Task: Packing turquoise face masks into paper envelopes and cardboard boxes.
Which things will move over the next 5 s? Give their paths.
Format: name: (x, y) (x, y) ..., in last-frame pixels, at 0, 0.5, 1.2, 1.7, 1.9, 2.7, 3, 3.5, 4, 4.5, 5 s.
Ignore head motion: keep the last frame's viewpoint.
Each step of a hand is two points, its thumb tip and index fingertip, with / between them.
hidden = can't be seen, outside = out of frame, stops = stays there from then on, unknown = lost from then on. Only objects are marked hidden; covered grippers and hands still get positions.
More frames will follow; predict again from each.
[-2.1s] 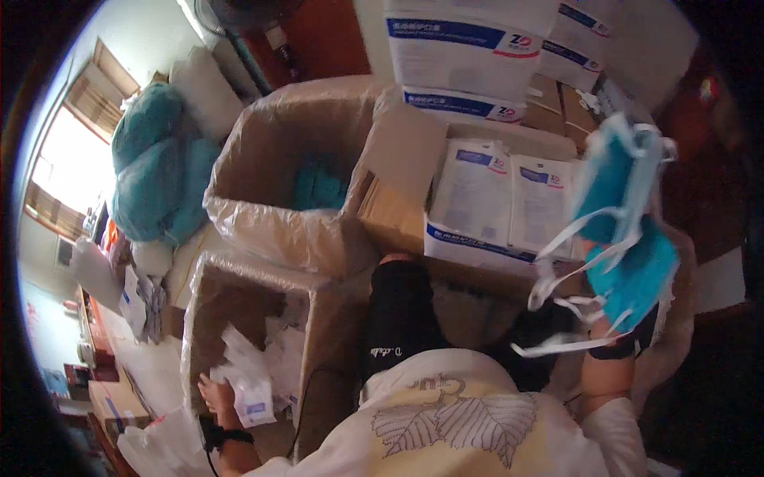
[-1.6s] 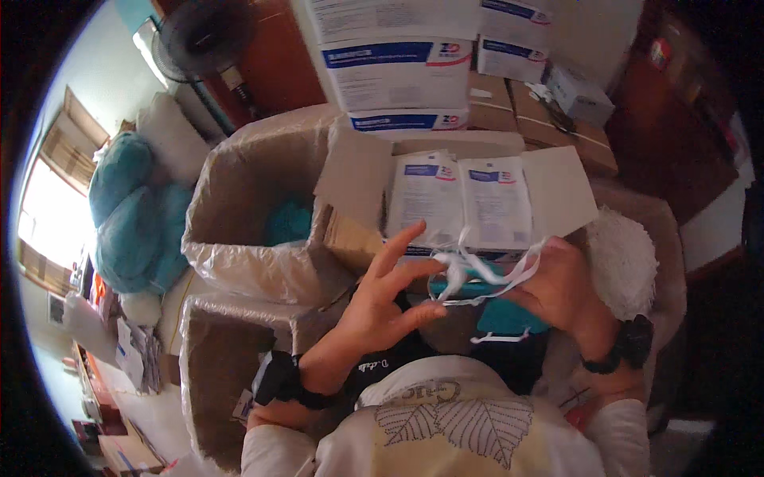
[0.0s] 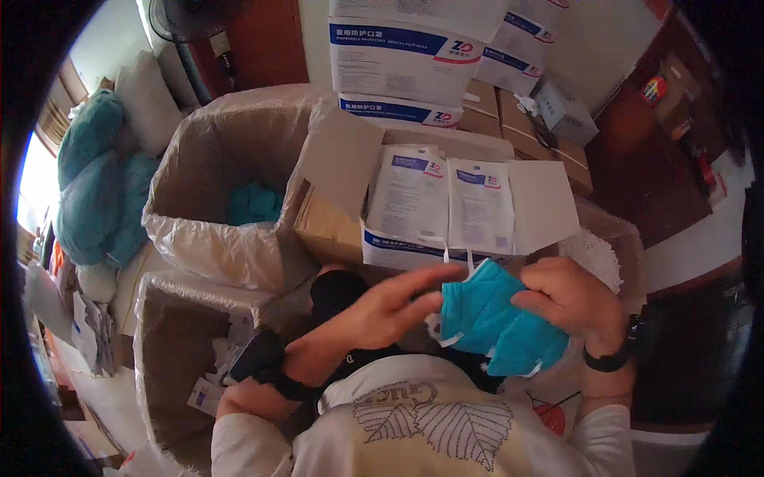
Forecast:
bunch of turquoise face masks: (499, 320) (501, 267) (436, 235) (479, 292) (478, 289) (466, 252) (462, 261) (457, 262) (487, 155) (389, 83) (443, 136)
bunch of white elastic mask straps: (454, 322) (486, 320) (431, 350) (468, 351) (481, 351) (422, 295) (470, 322) (460, 326) (452, 236) (432, 242) (451, 236)
left hand: (427, 293)/(439, 277) (432, 266)/(433, 248) (398, 266)/(406, 229) (430, 295)/(443, 258) (436, 298)/(445, 258) (405, 236)/(409, 222) (409, 257)/(417, 234) (435, 268)/(426, 237) (408, 155)/(411, 116) (308, 79)/(322, 64) (376, 114)/(382, 91)
right hand: (517, 304)/(536, 297) (575, 266)/(569, 256) (532, 322)/(530, 304) (506, 260)/(504, 240) (503, 256)/(503, 239) (548, 234)/(542, 226) (490, 220)/(498, 203) (484, 214)/(489, 197) (441, 257)/(470, 177) (440, 296)/(421, 288) (498, 245)/(516, 195)

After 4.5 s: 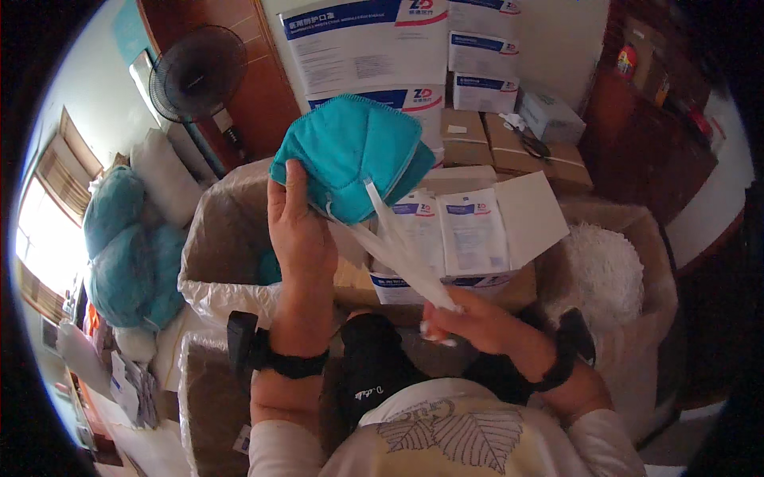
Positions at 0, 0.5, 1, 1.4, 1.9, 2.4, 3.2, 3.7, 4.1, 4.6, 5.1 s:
bunch of turquoise face masks: (353, 155) (401, 187) (392, 192) (439, 245) (442, 167) (477, 142) (372, 342) (393, 293) (414, 306) (419, 297) (413, 309)
bunch of white elastic mask straps: (412, 272) (424, 264) (425, 302) (433, 290) (445, 274) (454, 270) (395, 342) (383, 330) (394, 330) (392, 322) (386, 316)
left hand: (293, 166)/(303, 151) (345, 184)/(350, 163) (330, 185)/(339, 168) (401, 234)/(400, 213) (456, 282)/(474, 242) (454, 275)/(479, 272) (361, 302)/(405, 306) (369, 313)/(386, 315) (377, 311)/(391, 316) (373, 300)/(387, 304) (376, 310)/(390, 310)
right hand: (433, 316)/(419, 313) (475, 264)/(486, 217) (433, 317)/(418, 323) (468, 227)/(468, 179) (450, 145)/(440, 133) (491, 117)/(475, 115) (388, 331)/(375, 322) (393, 348)/(395, 334) (415, 316)/(414, 339) (406, 343)/(413, 344) (404, 344)/(405, 352)

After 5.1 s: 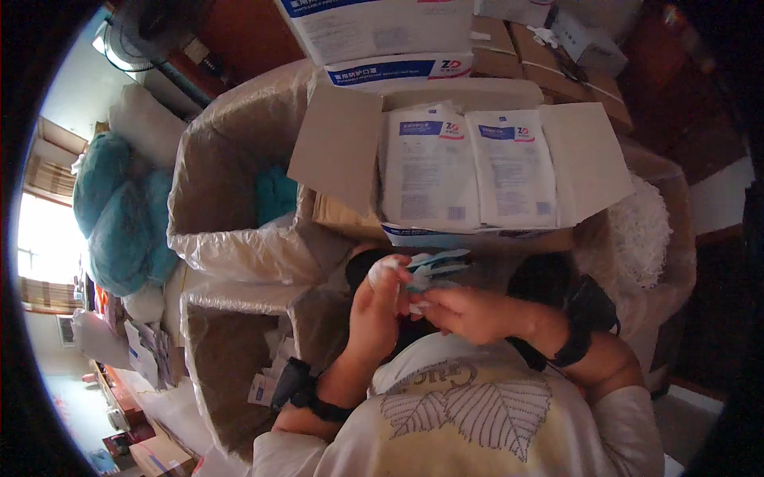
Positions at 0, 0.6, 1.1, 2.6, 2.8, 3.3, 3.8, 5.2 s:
bunch of turquoise face masks: (434, 267) (422, 303) (406, 307) (402, 277) (392, 296) (409, 303) (419, 306) (446, 332)
bunch of white elastic mask straps: (400, 277) (434, 364) (390, 346) (407, 296) (418, 306) (427, 315) (439, 328) (472, 374)
left hand: (388, 272)/(405, 270) (443, 381)/(434, 374) (401, 359)/(400, 356) (415, 295)/(420, 295) (426, 313)/(421, 301) (441, 327)/(434, 311) (448, 339)/(446, 325) (474, 392)/(476, 386)
right hand: (424, 313)/(423, 318) (468, 381)/(473, 374) (547, 321)/(549, 325) (434, 311)/(437, 305) (438, 313)/(441, 308) (444, 320)/(446, 318) (459, 330)/(457, 326) (530, 368)/(534, 370)

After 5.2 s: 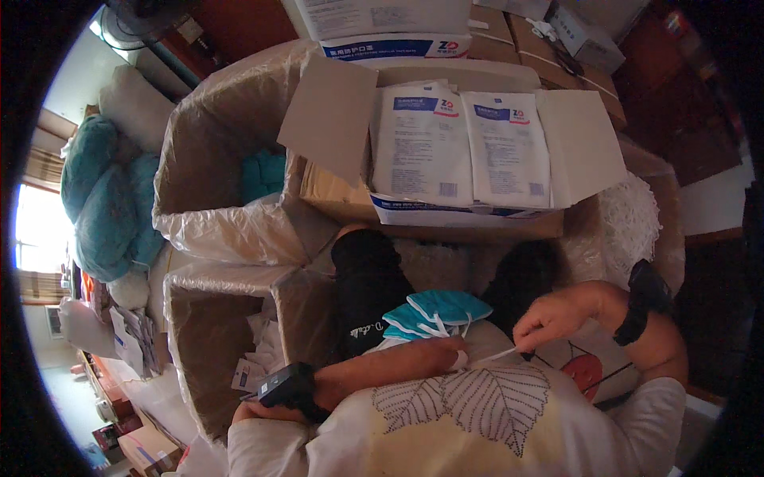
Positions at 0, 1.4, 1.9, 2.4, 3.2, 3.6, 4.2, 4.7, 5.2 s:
bunch of turquoise face masks: (436, 314) (435, 243) (428, 240) (390, 249) (422, 237) (417, 239) (430, 267) (439, 274) (360, 251)
bunch of white elastic mask straps: (462, 358) (395, 256) (386, 270) (364, 258) (380, 259) (374, 257) (397, 291) (402, 290) (364, 275)
left hand: (464, 377)/(466, 371) (383, 247)/(401, 236) (361, 242)/(377, 251) (332, 236)/(351, 232) (375, 252)/(397, 238) (353, 246)/(382, 238) (368, 261)/(379, 280) (378, 259)/(389, 281) (326, 251)/(342, 260)
right hand: (523, 352)/(526, 355) (418, 269)/(413, 285) (398, 293)/(409, 308) (454, 310)/(452, 324) (395, 263)/(390, 285) (384, 277)/(379, 288) (434, 327)/(443, 325) (438, 320)/(443, 325) (450, 321)/(459, 332)

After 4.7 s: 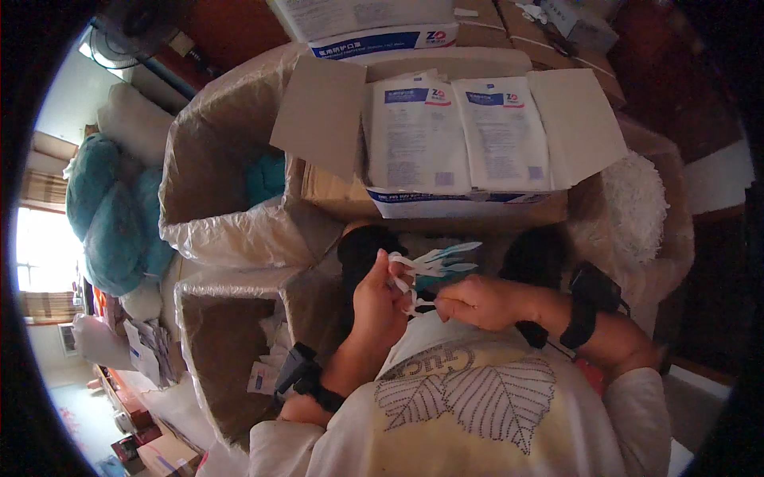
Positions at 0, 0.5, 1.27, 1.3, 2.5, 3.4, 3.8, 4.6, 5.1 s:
bunch of turquoise face masks: (442, 265) (363, 247) (405, 241) (411, 241) (441, 273) (428, 318) (436, 301) (439, 306) (424, 306)
bunch of white elastic mask straps: (406, 283) (367, 270) (380, 254) (385, 257) (396, 298) (442, 265) (434, 256) (426, 266) (444, 265)
left hand: (380, 254)/(392, 275) (328, 249)/(345, 257) (346, 239)/(373, 243) (357, 243)/(381, 250) (381, 271)/(401, 279) (382, 295)/(387, 293) (425, 296)/(424, 281) (429, 290)/(427, 272) (406, 288)/(402, 274)
right hand: (443, 311)/(449, 316) (454, 312)/(465, 323) (401, 293)/(409, 295) (406, 298)/(412, 301) (467, 268)/(464, 266) (442, 311)/(434, 296) (448, 305)/(454, 282) (455, 301)/(447, 282) (479, 227)/(464, 242)

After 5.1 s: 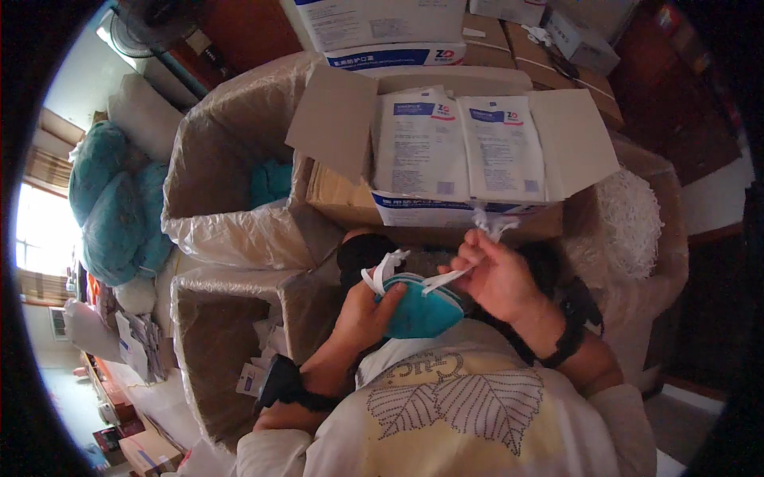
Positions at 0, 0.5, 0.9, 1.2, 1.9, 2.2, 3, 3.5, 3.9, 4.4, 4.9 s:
bunch of turquoise face masks: (420, 308) (422, 354) (362, 332) (355, 335) (415, 335) (417, 341) (472, 347) (358, 275) (206, 184) (264, 160) (264, 160)
bunch of white elastic mask straps: (442, 268) (429, 323) (552, 262) (407, 281) (430, 293) (441, 309) (507, 324) (551, 289) (671, 211) hidden hidden
left hand: (404, 290)/(401, 277) (409, 332)/(412, 322) (341, 291)/(362, 292) (384, 287)/(407, 287) (432, 297)/(426, 259) (420, 288)/(415, 298) (467, 312)/(466, 316) (314, 258)/(341, 253) (198, 178)/(212, 173) (243, 118)/(251, 105) (460, 184)/(462, 154)
right hand: (477, 233)/(462, 246) (479, 359)/(482, 345) (565, 286)/(564, 277) (429, 322)/(406, 269) (433, 318)/(430, 307) (468, 310)/(452, 300) (499, 331)/(494, 345) (554, 277)/(546, 277) (668, 220)/(666, 216) (517, 129)/(512, 120) (471, 113)/(482, 112)

